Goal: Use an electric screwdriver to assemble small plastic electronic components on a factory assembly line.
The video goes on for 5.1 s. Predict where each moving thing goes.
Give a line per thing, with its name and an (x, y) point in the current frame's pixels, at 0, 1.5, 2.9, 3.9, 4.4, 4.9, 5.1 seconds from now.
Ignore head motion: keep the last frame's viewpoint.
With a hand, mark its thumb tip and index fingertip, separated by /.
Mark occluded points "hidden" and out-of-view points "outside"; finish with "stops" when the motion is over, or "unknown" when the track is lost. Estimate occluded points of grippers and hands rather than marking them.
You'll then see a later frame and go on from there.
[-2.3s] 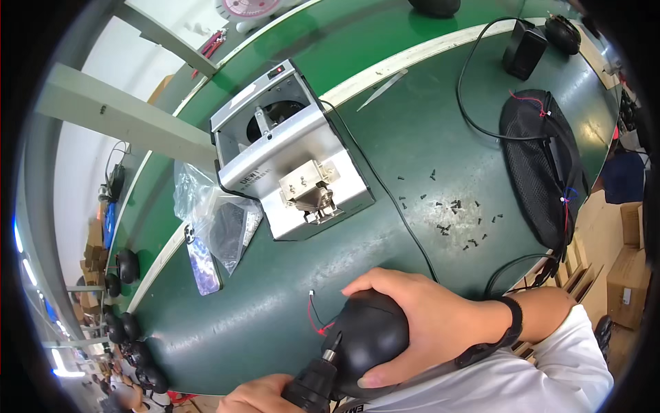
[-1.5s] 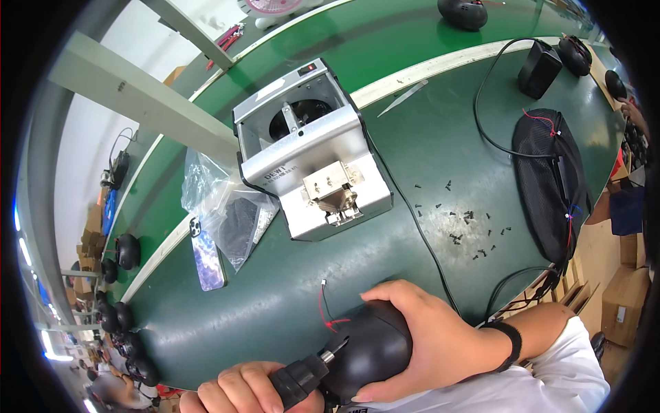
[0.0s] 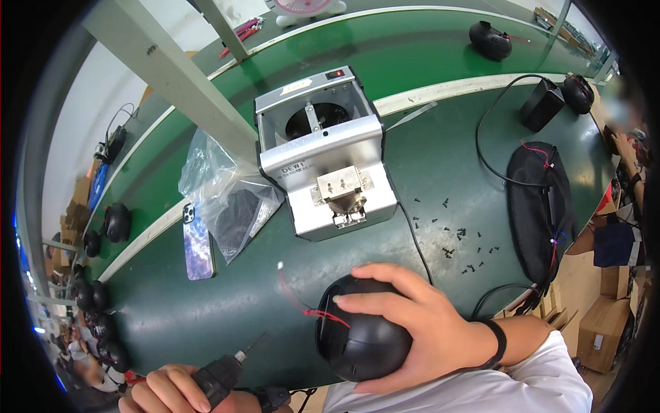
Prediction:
black and orange electric screwdriver: (201, 390) (386, 403) (257, 102) (282, 219) (186, 103) (187, 148) (245, 159)
round black plastic housing: (363, 328) (417, 315) (461, 330) (429, 326) (471, 301) (472, 308) (463, 309)
right hand: (366, 378)/(344, 303) (351, 364)/(368, 268) (389, 377)/(377, 273) (373, 367)/(356, 272) (392, 352)/(388, 265) (402, 350)/(399, 277) (406, 348)/(393, 276)

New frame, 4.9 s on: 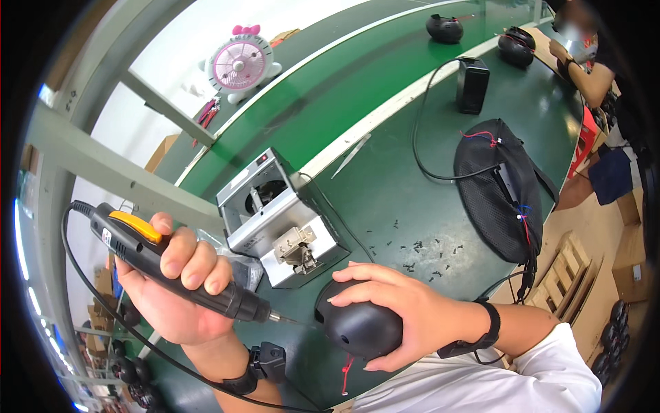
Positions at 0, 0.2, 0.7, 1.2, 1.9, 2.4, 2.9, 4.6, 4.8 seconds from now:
black and orange electric screwdriver: (170, 260) (196, 260) (234, 276) (205, 338) (265, 356) hidden hidden (150, 339) (153, 344)
round black plastic housing: (359, 320) (349, 320) (346, 334) (332, 351) (391, 146) (311, 107) (364, 60) stops
round black plastic housing: (129, 309) (129, 309) (129, 309) (129, 309) (129, 309) hidden hidden (353, 315) (348, 318)
left hand: (122, 239)/(162, 214) (150, 236)/(193, 221) (204, 252)/(254, 262) (180, 321)/(220, 300) (239, 331)/(225, 313) unknown
right hand: (374, 360)/(340, 303) (376, 358)/(335, 303) (377, 358)/(342, 306) (383, 366)/(333, 320) (413, 121)/(365, 97) (322, 106)/(347, 103) (291, 320)/(270, 236) (366, 354)/(355, 287) (368, 361)/(355, 287)

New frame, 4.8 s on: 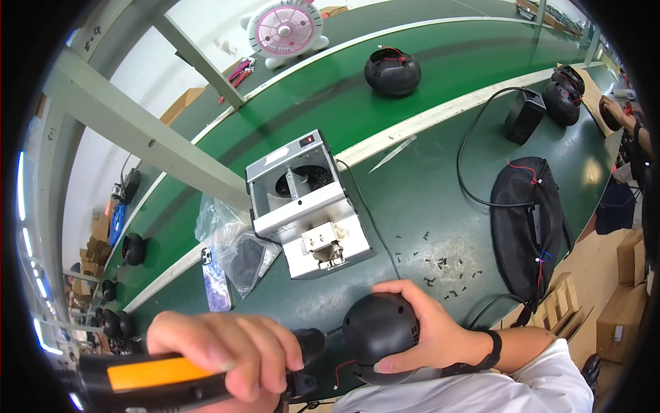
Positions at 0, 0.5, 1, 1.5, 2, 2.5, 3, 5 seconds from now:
black and orange electric screwdriver: (186, 374) (281, 362) (367, 334) (255, 228) (275, 306) (262, 348) (292, 360) (283, 286)
round black plastic housing: (379, 332) (323, 304) (321, 319) (358, 331) (341, 340) (339, 344) (339, 342) (340, 356)
left hand: outside/(206, 357) outside/(272, 335) outside/(270, 364) (142, 254)/(265, 211) (134, 359)/(288, 277) unknown
right hand: (377, 368)/(376, 292) (350, 360)/(362, 292) (352, 352)/(357, 291) (366, 354)/(365, 289) (350, 369)/(359, 295) (344, 375)/(357, 298) (343, 375)/(361, 296) (359, 391)/(342, 328)

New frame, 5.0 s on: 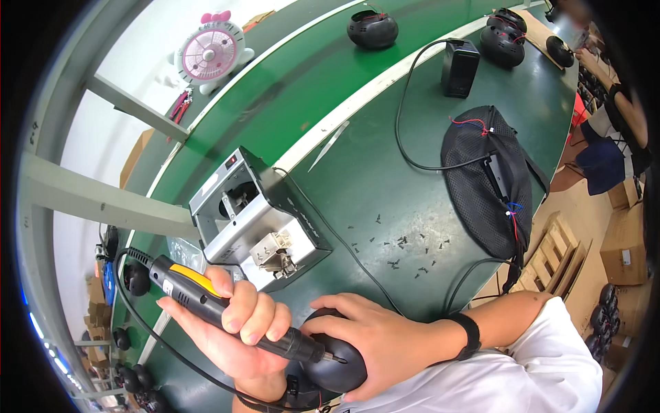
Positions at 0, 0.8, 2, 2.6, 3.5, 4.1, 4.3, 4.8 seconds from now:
black and orange electric screwdriver: (227, 307) (190, 246) (244, 283) (263, 353) (253, 364) (244, 375) (261, 362) (154, 345)
round black plastic housing: (333, 356) (349, 342) (353, 330) (401, 283) (315, 74) stops
round black plastic housing: (136, 278) (136, 278) (136, 278) (136, 278) (149, 254) (310, 381) (346, 359) (346, 348)
left hand: (164, 293)/(218, 289) (126, 262)/(198, 224) (184, 271)/(222, 286) (278, 357)/(254, 343) (153, 249)/(130, 250) outside/(266, 355) (282, 372)/(247, 342) (136, 368)/(150, 321)
right hand: (347, 389)/(308, 333) (365, 382)/(328, 312) (373, 366)/(330, 301) (415, 281)/(373, 233) (310, 81)/(340, 60) outside/(288, 346) (365, 393)/(331, 315) (364, 383)/(332, 303)

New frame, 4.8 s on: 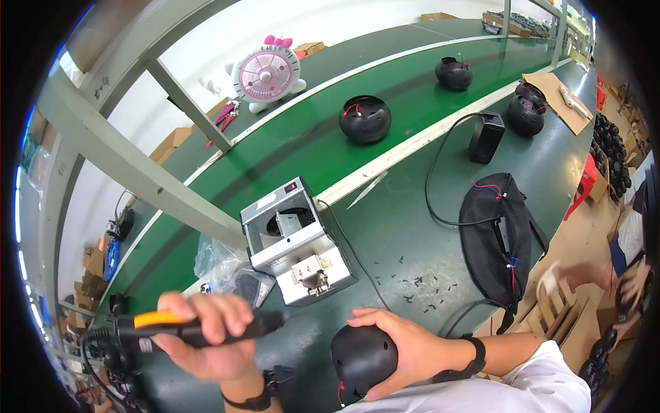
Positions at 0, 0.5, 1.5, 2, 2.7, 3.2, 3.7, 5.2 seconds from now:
black and orange electric screwdriver: (191, 328) (193, 342) (316, 338) (241, 269) (334, 339) (336, 344) (246, 257) (228, 321)
round black plastic housing: (364, 359) (361, 352) (344, 342) (341, 348) (329, 345) (329, 341) (355, 351) (344, 352)
left hand: (166, 346)/(191, 306) (140, 375)/(206, 305) outside/(296, 390) (176, 300)/(261, 250) outside/(317, 387) outside/(311, 390) (174, 293)/(252, 237) (150, 310)/(216, 311)
right hand: (370, 394)/(354, 322) (362, 390)/(356, 315) (336, 372)/(348, 308) (335, 378)/(345, 312) (324, 378)/(338, 311) (328, 377)/(338, 308) (356, 385)/(353, 306) (357, 382)/(338, 313)

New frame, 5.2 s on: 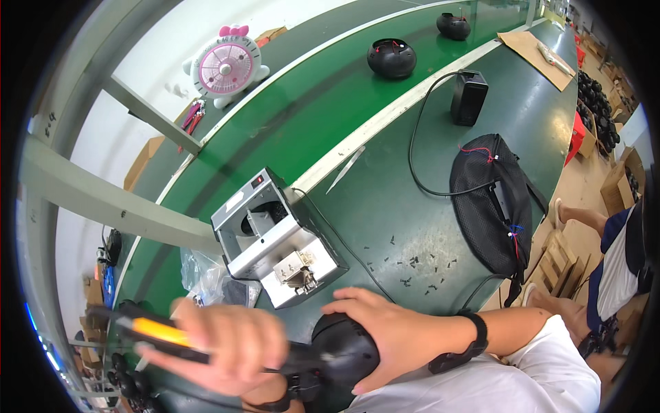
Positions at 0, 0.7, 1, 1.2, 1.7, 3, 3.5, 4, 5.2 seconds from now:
black and orange electric screwdriver: (211, 344) (175, 326) (216, 303) (253, 302) (246, 330) (277, 358) (277, 358) (277, 358) (209, 304)
round black plastic housing: (345, 349) (362, 333) (359, 335) (357, 348) (357, 356) (351, 86) (359, 84) stops
round black plastic housing: hidden hidden hidden hidden hidden outside outside outside (357, 359)
left hand: (132, 347)/(191, 340) (107, 315)/(162, 286) (146, 305)/(239, 289) (193, 275)/(260, 303) (196, 325)/(248, 367) outside outside outside (217, 297)/(221, 259)
right hand: (363, 380)/(330, 310) (370, 370)/(348, 309) (366, 371)/(341, 316) (364, 374)/(338, 325) (368, 379)/(333, 335) (377, 80)/(379, 71) unknown

